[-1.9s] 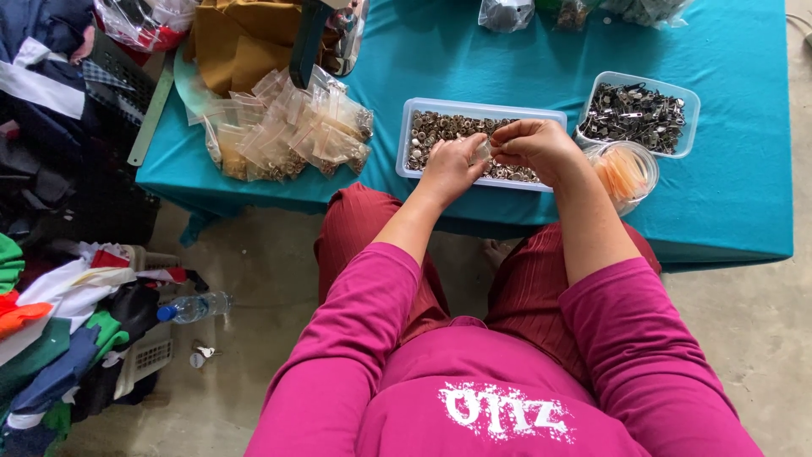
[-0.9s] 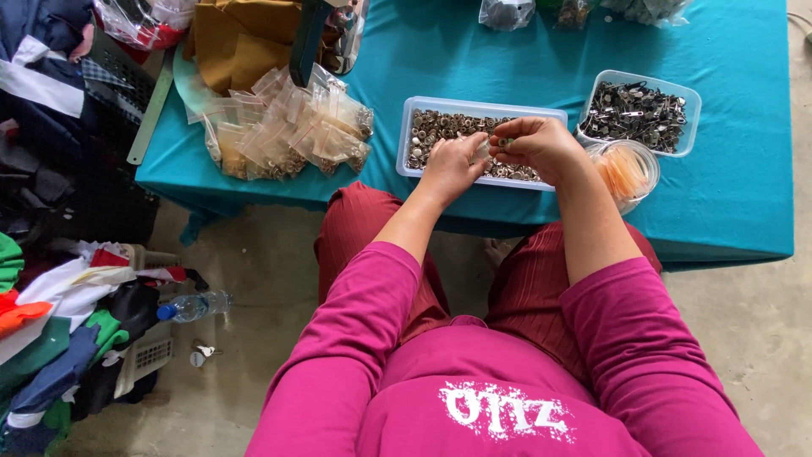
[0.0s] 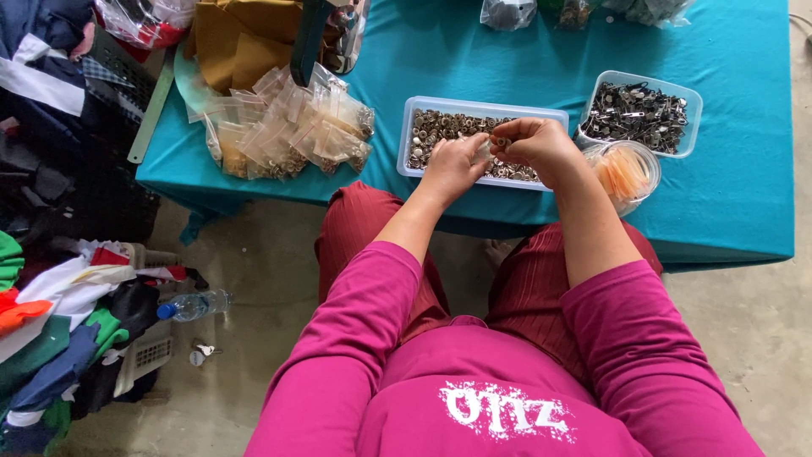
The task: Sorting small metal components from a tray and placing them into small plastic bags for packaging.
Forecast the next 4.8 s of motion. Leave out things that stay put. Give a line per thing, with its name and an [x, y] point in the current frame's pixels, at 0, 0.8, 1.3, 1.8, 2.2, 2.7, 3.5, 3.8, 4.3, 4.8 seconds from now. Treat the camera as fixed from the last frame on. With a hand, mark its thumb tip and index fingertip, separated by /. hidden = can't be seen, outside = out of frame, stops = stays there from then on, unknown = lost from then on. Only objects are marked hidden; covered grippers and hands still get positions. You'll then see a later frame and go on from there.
small clear zip bag: [483, 151] [484, 152] [484, 151] [484, 153] [483, 153] [483, 154] [485, 145] [493, 139] [484, 132] [489, 146]
left hand: [489, 163]/[489, 136] [488, 163]/[488, 136] [488, 163]/[488, 136] [488, 163]/[490, 137] [488, 164]/[489, 137] [491, 162]/[480, 146] [493, 157]/[494, 124] [498, 167]/[487, 109] [496, 160]/[499, 139] [500, 179]/[505, 159]
right hand: [503, 154]/[495, 129] [499, 152]/[494, 131] [504, 146]/[495, 130] [507, 146]/[490, 131] [493, 127]/[482, 116] [509, 128]/[471, 105] [502, 141]/[502, 142] [511, 129]/[504, 130] [503, 114]/[498, 111] [494, 129]/[506, 131]

